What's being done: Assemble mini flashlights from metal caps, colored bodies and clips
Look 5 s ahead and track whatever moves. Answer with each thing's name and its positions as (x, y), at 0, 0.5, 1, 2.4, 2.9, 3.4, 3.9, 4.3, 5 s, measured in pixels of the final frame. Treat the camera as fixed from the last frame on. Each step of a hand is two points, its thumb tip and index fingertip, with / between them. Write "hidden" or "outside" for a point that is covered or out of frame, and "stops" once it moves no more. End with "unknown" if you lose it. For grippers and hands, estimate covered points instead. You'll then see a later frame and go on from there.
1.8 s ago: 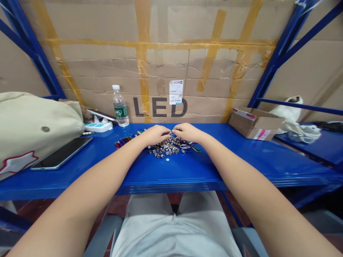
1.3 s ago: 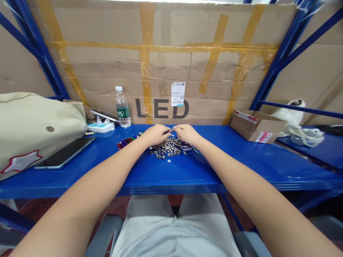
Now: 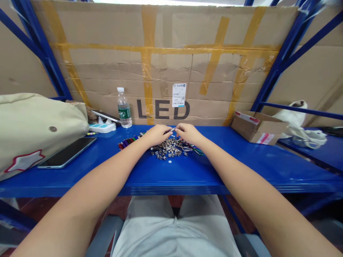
silver carabiner clip: hidden hidden hidden (186, 146) (179, 132) (176, 130) (174, 127) (174, 123) (176, 123)
left hand: (172, 133)/(173, 134) (171, 136)/(171, 135) (173, 134)/(174, 134) (174, 130)/(177, 126) (179, 129)/(173, 136) (178, 132)/(172, 137) (176, 123)/(169, 132) (174, 118)/(171, 134) (174, 119)/(170, 133)
right hand: (176, 131)/(175, 134) (176, 135)/(178, 140) (174, 133)/(176, 137) (188, 152)/(190, 152) (177, 138)/(180, 137) (175, 135)/(178, 135) (173, 132)/(175, 132) (175, 124)/(176, 133) (176, 124)/(175, 133)

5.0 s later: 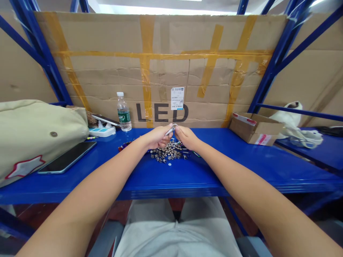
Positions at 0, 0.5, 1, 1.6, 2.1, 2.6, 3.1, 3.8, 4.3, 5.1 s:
silver mini flashlight body: (169, 131) (169, 132) (168, 134) (162, 140) (163, 139) (162, 138) (162, 139) (164, 139) (165, 130) (166, 130)
silver carabiner clip: (175, 126) (175, 126) (176, 128) (170, 138) (169, 141) (170, 135) (170, 137) (172, 139) (171, 137) (172, 134)
left hand: (173, 122)/(169, 136) (173, 123)/(168, 137) (173, 126)/(168, 137) (173, 134)/(159, 142) (173, 132)/(159, 141) (173, 133)/(160, 141) (173, 137)/(167, 142) (173, 138)/(167, 143) (174, 134)/(167, 136) (171, 131)/(163, 135)
right hand: (175, 127)/(175, 136) (177, 126)/(176, 136) (175, 129)/(172, 138) (167, 141)/(169, 145) (166, 144)/(169, 146) (167, 138)/(169, 144) (167, 140)/(170, 144) (166, 143)/(169, 147) (168, 140)/(177, 147) (172, 138)/(173, 135)

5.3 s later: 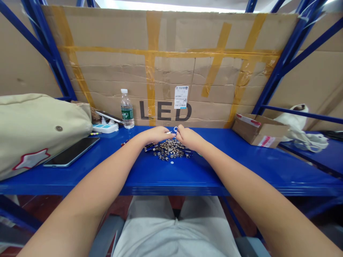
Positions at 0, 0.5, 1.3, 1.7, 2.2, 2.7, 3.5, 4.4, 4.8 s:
silver mini flashlight body: (169, 133) (170, 134) (172, 131) (172, 131) (172, 134) (173, 131) (180, 131) (177, 130) (176, 129)
silver carabiner clip: (176, 129) (174, 129) (176, 130) (177, 129) (175, 131) (183, 127) (182, 125) (173, 127) (173, 127)
left hand: (176, 137)/(168, 139) (173, 144)/(172, 138) (169, 130)/(169, 128) (169, 131)/(168, 128) (167, 133)/(168, 130) (167, 134)/(165, 133) (163, 135)/(161, 135) (156, 136)/(159, 134) (155, 137)/(157, 135)
right hand: (176, 133)/(178, 133) (175, 133)/(175, 133) (177, 134)/(178, 136) (178, 132)/(180, 135) (177, 135)/(178, 138) (185, 130)/(187, 132) (184, 125)/(180, 129) (177, 134)/(171, 133) (186, 137)/(184, 135)

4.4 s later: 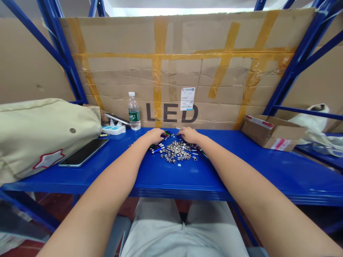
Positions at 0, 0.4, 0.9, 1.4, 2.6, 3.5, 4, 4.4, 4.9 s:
left hand: (163, 138)/(165, 136) (161, 139)/(163, 137) (163, 138)/(165, 136) (168, 138)/(169, 136) (168, 139)/(169, 137) (171, 138)/(173, 135) (171, 137)/(173, 135) (171, 136)/(174, 134) (171, 139)/(174, 136)
right hand: (183, 135)/(177, 135) (192, 138)/(191, 136) (179, 144)/(176, 144) (176, 143)/(174, 143) (177, 144)/(174, 145) (177, 132)/(175, 132) (177, 134)/(176, 132) (182, 134)/(178, 133) (186, 142)/(184, 142)

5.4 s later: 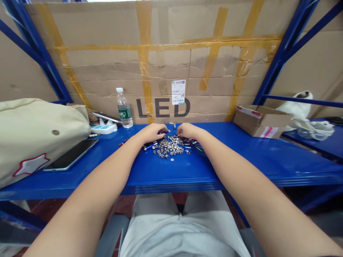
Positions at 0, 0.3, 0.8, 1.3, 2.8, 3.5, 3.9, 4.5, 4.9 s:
left hand: (164, 135)/(167, 132) (170, 130)/(173, 128) (171, 131)/(173, 130) (167, 134)/(169, 132) (165, 133)/(167, 131) stops
right hand: (180, 136)/(177, 137) (179, 137)/(177, 138) (179, 137)/(178, 138) (172, 131)/(172, 133) (180, 138)/(176, 139) (171, 131)/(168, 128) (175, 131)/(172, 131) (175, 137)/(171, 137) (174, 138)/(173, 138)

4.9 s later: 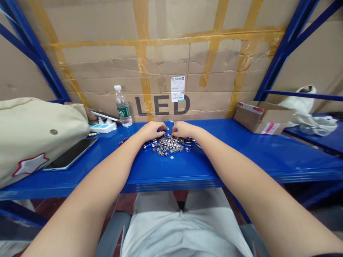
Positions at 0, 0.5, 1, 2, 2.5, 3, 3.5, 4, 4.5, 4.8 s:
purple mini flashlight body: (162, 129) (162, 130) (163, 129) (163, 128) (166, 127) (166, 126) (169, 122) (167, 121) (166, 124) (167, 121)
metal flashlight cap with chain: hidden (172, 135) (170, 126) (170, 128) (170, 125) (171, 126) (173, 122) (171, 121) stops
left hand: (164, 133)/(166, 130) (164, 133)/(166, 131) (164, 133)/(166, 130) (164, 132)/(167, 130) (165, 130)/(168, 128) (166, 127)/(168, 125) (168, 124)/(172, 122) (166, 123)/(169, 121) (166, 125)/(168, 123) (167, 122)/(168, 122)
right hand: (174, 136)/(173, 136) (177, 137)/(171, 137) (171, 127)/(169, 127) (173, 130)/(172, 131) (170, 124)/(171, 125) (171, 127)/(172, 129) (174, 122)/(178, 125) (170, 117)/(173, 124) stops

